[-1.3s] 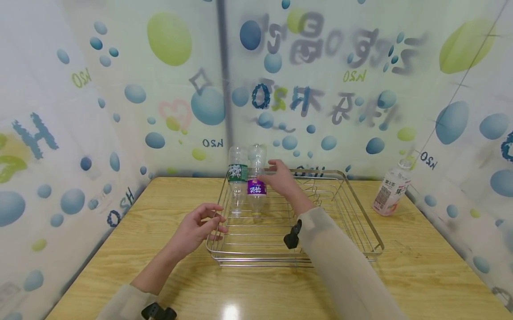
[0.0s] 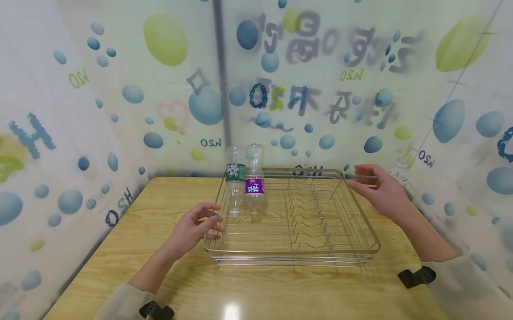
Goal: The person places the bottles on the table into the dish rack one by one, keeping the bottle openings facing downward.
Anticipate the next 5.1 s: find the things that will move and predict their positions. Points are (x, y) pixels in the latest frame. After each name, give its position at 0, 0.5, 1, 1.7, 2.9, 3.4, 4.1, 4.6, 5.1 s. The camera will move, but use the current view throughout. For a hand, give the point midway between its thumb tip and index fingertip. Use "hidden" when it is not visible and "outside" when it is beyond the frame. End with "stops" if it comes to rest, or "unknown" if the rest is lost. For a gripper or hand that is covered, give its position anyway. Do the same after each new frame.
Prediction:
pink and white labeled peach tea bottle: (392, 185) (392, 185) (392, 185) (389, 187) (388, 175) (368, 170) (333, 177) (305, 198) (291, 201)
left hand: (215, 213) (215, 213) (215, 213) (215, 213) (214, 213) (210, 209) (236, 193) (267, 192) (279, 199)
right hand: (347, 175) (386, 184) (404, 179) (395, 179) (387, 169) (369, 163) (332, 172) (302, 194) (290, 204)

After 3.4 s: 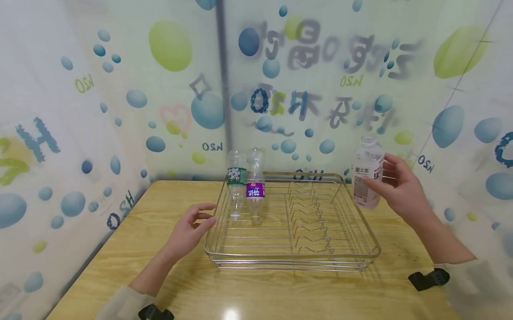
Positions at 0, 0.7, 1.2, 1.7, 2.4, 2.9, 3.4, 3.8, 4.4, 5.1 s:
pink and white labeled peach tea bottle: (368, 173) (333, 181) (305, 201) (292, 204) (286, 202) (288, 202) (285, 204) (286, 202) (272, 192) (274, 194)
left hand: (211, 212) (237, 196) (268, 195) (279, 203) (260, 204) (259, 204) (271, 208) (270, 212) (263, 198) (267, 199)
right hand: (368, 167) (332, 175) (303, 198) (291, 207) (305, 201) (306, 201) (302, 201) (294, 192) (292, 182) (276, 190)

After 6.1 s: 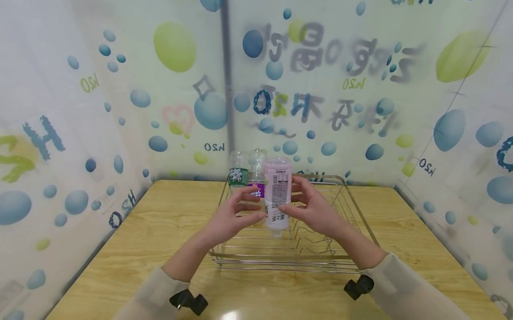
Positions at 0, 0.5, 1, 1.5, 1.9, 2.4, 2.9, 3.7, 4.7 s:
pink and white labeled peach tea bottle: (278, 196) (287, 193) (288, 186) (280, 165) (270, 157) (267, 155) (272, 158) (278, 176) (276, 178)
left hand: (257, 202) (213, 201) (219, 216) stops
right hand: (278, 192) (287, 190) (288, 182) (280, 160) (271, 151) (267, 149) (272, 154) (277, 171) (277, 171)

